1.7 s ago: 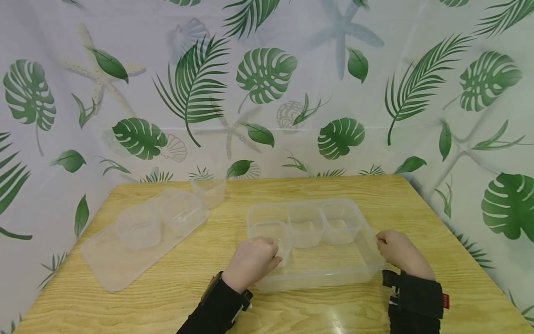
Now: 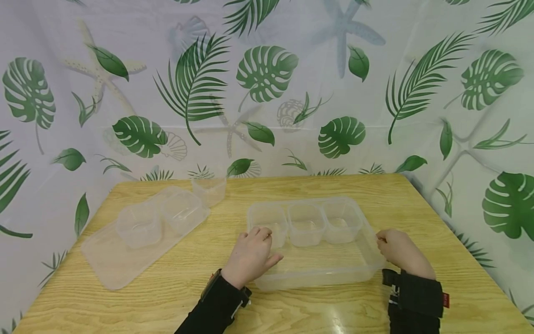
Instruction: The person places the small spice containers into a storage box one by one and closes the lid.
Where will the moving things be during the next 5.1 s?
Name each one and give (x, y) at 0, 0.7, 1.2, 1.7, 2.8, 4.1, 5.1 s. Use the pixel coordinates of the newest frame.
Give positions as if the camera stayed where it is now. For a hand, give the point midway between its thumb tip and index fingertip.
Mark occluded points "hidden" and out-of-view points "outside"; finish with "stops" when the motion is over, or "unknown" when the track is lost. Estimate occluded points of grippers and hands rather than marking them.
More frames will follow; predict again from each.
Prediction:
small clear plastic spice container: (184, 212) (184, 212) (184, 212) (184, 212) (184, 209) (189, 201) (241, 205)
left hand: (284, 242) (274, 226) (232, 204) (204, 204) (200, 215) (210, 210) (248, 219)

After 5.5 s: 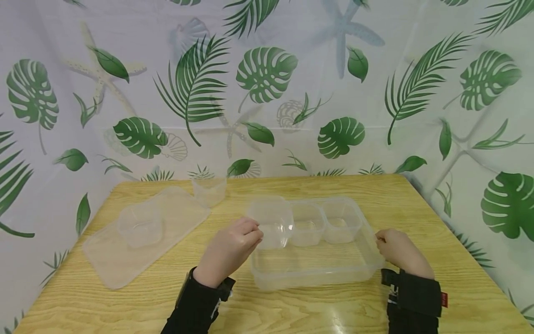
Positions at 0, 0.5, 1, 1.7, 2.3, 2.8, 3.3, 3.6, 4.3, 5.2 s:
small clear plastic spice container: (271, 223) (285, 234) (290, 236) (298, 240) (299, 245) (298, 252) (297, 253) stops
left hand: (270, 232) (281, 241) (285, 243) (293, 248) (296, 253) (296, 258) (295, 260) (292, 258) (292, 261) (290, 255)

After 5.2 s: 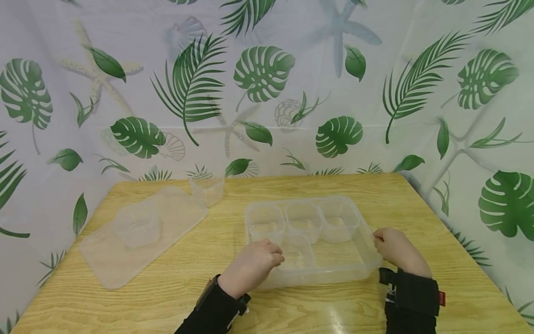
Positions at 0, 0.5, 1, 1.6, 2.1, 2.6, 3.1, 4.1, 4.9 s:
small clear plastic spice container: (292, 254) (292, 254) (295, 254) (310, 252) (331, 251) (344, 250) (349, 249) stops
left hand: (288, 255) (281, 252) (288, 258) (308, 265) (327, 264) (338, 265) (346, 265) (352, 264) (304, 222)

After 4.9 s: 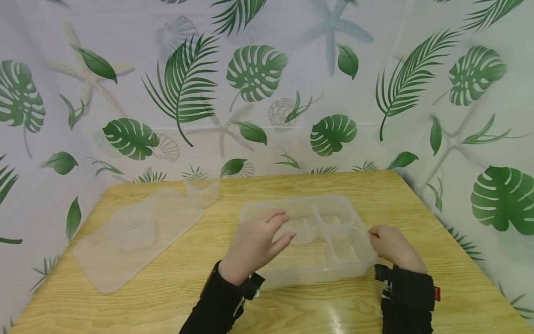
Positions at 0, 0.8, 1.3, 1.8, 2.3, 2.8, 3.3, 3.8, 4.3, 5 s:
small clear plastic spice container: (203, 190) (203, 190) (203, 190) (202, 189) (202, 189) (208, 191) (211, 193) (213, 186) (217, 180) (252, 202)
left hand: (299, 221) (237, 196) (224, 194) (221, 189) (219, 190) (219, 192) (220, 194) (222, 191) (226, 191) (254, 219)

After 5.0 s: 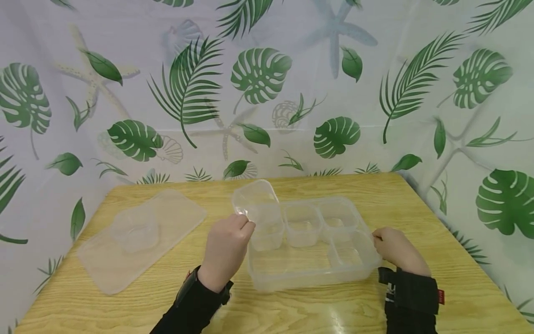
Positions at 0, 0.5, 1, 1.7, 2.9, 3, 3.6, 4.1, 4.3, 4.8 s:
small clear plastic spice container: (256, 204) (278, 232) (287, 244) (289, 252) (287, 255) (287, 255) (287, 255) (288, 255) (293, 256) (306, 253)
left hand: (258, 221) (274, 247) (281, 259) (287, 263) (289, 264) (289, 264) (283, 255) (283, 262) (287, 264) (299, 261)

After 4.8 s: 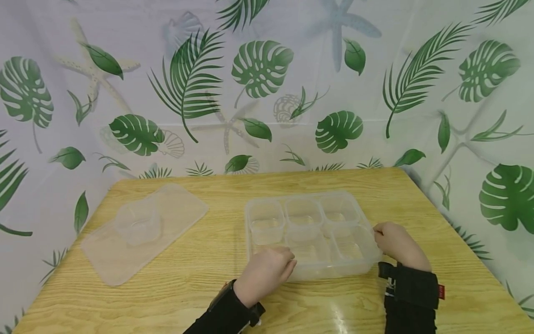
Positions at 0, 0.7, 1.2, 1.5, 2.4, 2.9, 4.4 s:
small clear plastic spice container: (139, 224) (139, 224) (139, 224) (139, 224) (139, 224) (139, 224) (145, 210)
left hand: (300, 256) (305, 251) (295, 239) (269, 222) (175, 206) (175, 213) (178, 210)

